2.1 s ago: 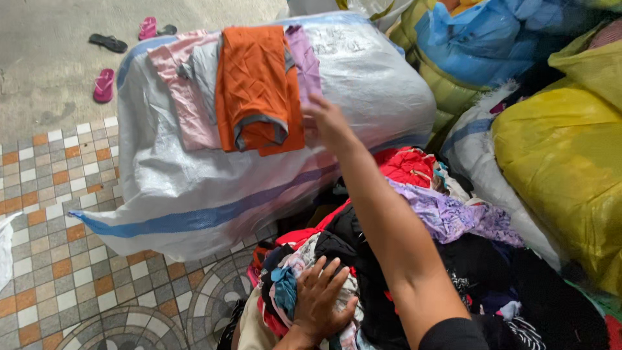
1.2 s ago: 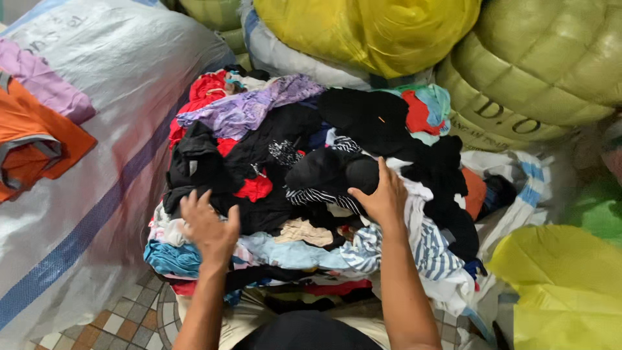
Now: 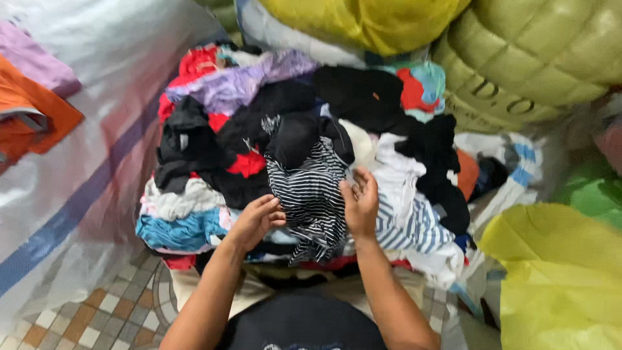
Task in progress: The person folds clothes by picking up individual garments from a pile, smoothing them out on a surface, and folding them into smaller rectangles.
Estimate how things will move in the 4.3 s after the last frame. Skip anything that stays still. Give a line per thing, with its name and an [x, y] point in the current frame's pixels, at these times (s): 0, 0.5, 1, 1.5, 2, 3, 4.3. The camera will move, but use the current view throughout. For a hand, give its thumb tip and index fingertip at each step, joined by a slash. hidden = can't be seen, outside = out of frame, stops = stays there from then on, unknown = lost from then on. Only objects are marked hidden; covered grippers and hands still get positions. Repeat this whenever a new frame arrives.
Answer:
black-and-white striped camisole: [309, 185] [296, 193] [298, 195] [288, 194] [300, 200] [329, 188] [343, 204]
left hand: [282, 201]/[289, 200] [250, 192]/[251, 185] [339, 256]/[326, 233] [298, 218]/[293, 225] [317, 227]/[316, 210] [277, 257]/[305, 216] [307, 212]/[306, 186]
right hand: [341, 185]/[360, 173] [341, 246]/[327, 231] [368, 210]/[342, 206] [344, 219]/[345, 217] [375, 228]/[369, 218] [381, 217]/[380, 206] [420, 219]/[414, 225]

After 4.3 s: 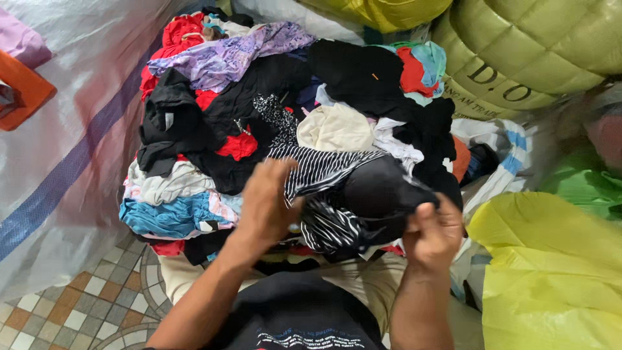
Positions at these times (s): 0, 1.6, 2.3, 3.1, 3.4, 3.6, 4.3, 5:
black-and-white striped camisole: [345, 194] [344, 165] [304, 106] [306, 132] [301, 142] [287, 178] [312, 161] [319, 180]
left hand: [306, 202]/[305, 174] [209, 155]/[225, 153] [231, 196]/[238, 187] [267, 196]/[254, 202] [246, 178]/[259, 176] [235, 159]/[253, 159] [289, 181]/[269, 160] [300, 226]/[301, 186]
right hand: [423, 211]/[416, 216] outside [415, 196]/[417, 184] [260, 231]/[280, 176] [279, 229]/[264, 205] [292, 260]/[263, 239] [364, 200]/[386, 182] [361, 203]/[347, 197]

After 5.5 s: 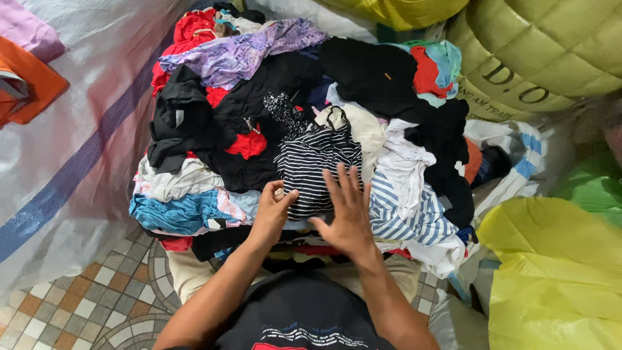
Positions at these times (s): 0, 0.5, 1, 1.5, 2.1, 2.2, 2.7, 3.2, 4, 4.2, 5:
black-and-white striped camisole: [319, 167] [308, 197] [316, 220] [398, 217] [508, 153] [479, 160] stops
cream T-shirt with blue lettering: [358, 131] [358, 131] [358, 131] [358, 131] [358, 131] [358, 131] [358, 131] [358, 131] [339, 183] [308, 186] [261, 179]
left hand: [297, 192]/[287, 184] [280, 224]/[306, 198] [280, 188]/[295, 188] [369, 192]/[377, 176] [403, 218]/[404, 179] [402, 218]/[404, 180] [410, 218]/[409, 180] [326, 218]/[326, 186] [312, 201]/[308, 184] [250, 180]/[251, 178] [109, 132]/[119, 132]
right hand: [318, 222]/[327, 174] [338, 232]/[312, 201] [340, 226]/[333, 209] [436, 230]/[453, 222] [547, 158]/[547, 172] [530, 168]/[529, 182] [506, 194]/[508, 190] [389, 143]/[404, 119] [309, 254]/[299, 240] [278, 254]/[269, 251] [336, 253]/[343, 252]

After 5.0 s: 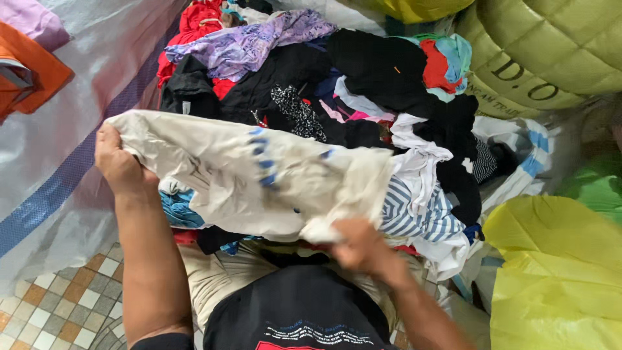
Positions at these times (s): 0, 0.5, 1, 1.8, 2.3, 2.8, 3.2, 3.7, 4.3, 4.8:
cream T-shirt with blue lettering: [262, 175] [241, 187] [291, 120] [297, 125] [296, 122] [289, 157] [289, 147] [284, 144] [285, 150] [282, 159]
left hand: [107, 124]/[118, 124] [132, 166]/[95, 120] unknown
right hand: [337, 251]/[344, 250] [321, 179]/[332, 148] [452, 92]/[455, 73] [391, 209]/[402, 229] [382, 235]/[384, 230] [412, 263]/[413, 262] [376, 226]/[381, 227] [383, 197]/[408, 179] [411, 209]/[425, 202] [387, 260]/[392, 257]

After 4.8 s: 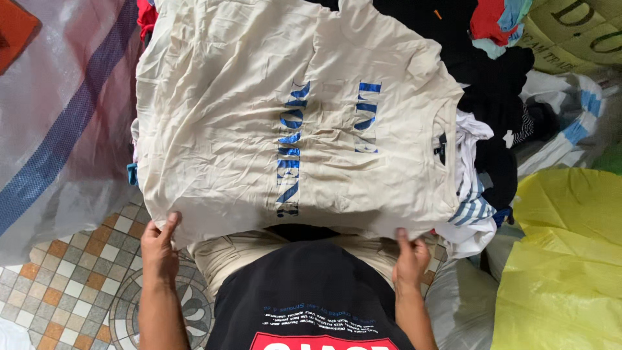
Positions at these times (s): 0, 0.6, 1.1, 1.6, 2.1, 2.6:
cream T-shirt with blue lettering: [292, 124] [290, 142] [293, 138] [292, 99] [292, 107] [293, 128]
left hand: [177, 218]/[172, 218] [136, 239]/[138, 233] [90, 208]/[85, 175] [202, 182]/[206, 153] [181, 189]/[190, 185] [233, 172]/[236, 167]
right hand: [403, 234]/[408, 231] [443, 248]/[437, 240] [493, 234]/[498, 185] [390, 193]/[416, 160] [439, 194]/[429, 191] [413, 191]/[432, 177]

